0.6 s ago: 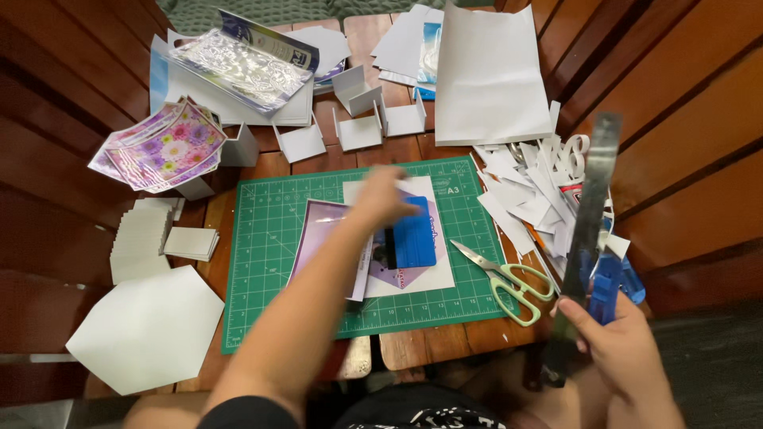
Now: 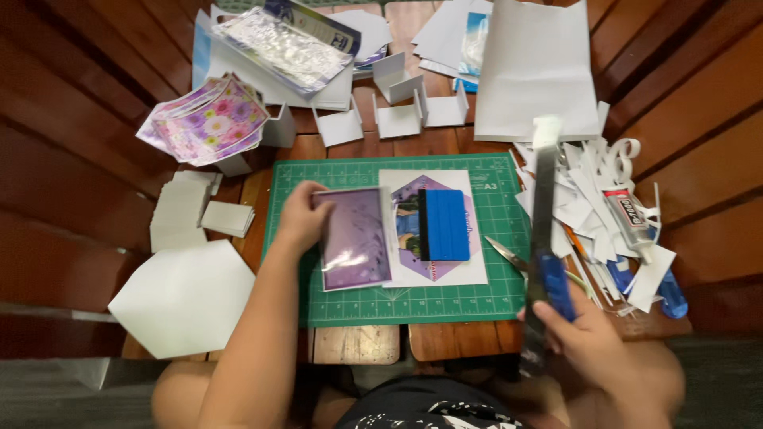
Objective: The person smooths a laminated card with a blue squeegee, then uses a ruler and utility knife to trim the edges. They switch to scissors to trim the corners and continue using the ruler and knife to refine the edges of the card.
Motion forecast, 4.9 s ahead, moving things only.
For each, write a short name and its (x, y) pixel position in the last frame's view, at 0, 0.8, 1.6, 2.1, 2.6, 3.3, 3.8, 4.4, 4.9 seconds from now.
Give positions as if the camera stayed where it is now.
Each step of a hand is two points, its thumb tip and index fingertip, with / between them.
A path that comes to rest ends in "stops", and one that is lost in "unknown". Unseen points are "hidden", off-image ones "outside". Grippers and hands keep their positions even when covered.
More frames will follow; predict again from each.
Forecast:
purple laminated card: (354, 238) (308, 246) stops
metal ruler: (540, 244) (365, 253) (368, 262) stops
blue utility knife: (556, 284) (393, 260) (392, 266) (395, 259) (395, 259) (413, 278) (413, 278) (422, 249) (334, 198)
left hand: (328, 205)/(324, 195) (314, 216)/(298, 188) (353, 250)/(317, 206) stops
right hand: (537, 304)/(535, 301) (383, 285)/(381, 251) (390, 288)/(384, 268) (393, 285)/(385, 269) (394, 285)/(387, 272) (414, 301)/(407, 292) (414, 300)/(409, 292) (414, 272)/(412, 256) (346, 215)/(334, 192)

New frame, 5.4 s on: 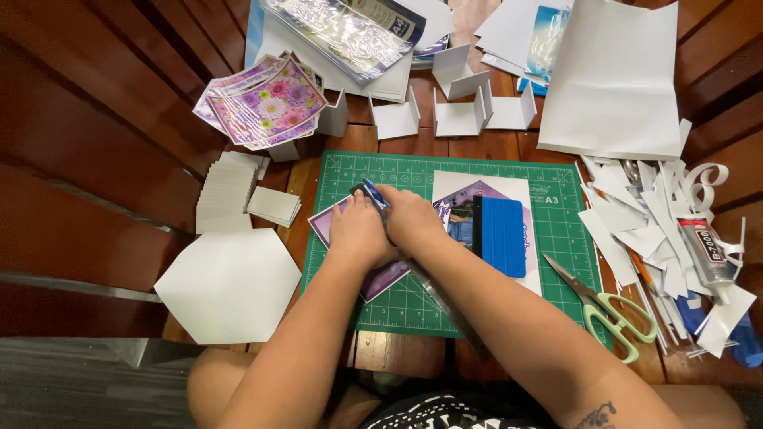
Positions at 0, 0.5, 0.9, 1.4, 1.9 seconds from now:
blue utility knife: (377, 198) (373, 198) (375, 199) (386, 214) (404, 233)
left hand: (403, 250)/(366, 197) (395, 241)/(368, 196) (384, 226)/(369, 195) (394, 233)/(367, 196) (408, 248)/(368, 196)
right hand: (387, 209)/(377, 188) (387, 209)/(372, 190) (388, 211)/(372, 192) (401, 223)/(386, 206) (418, 244)/(402, 227)

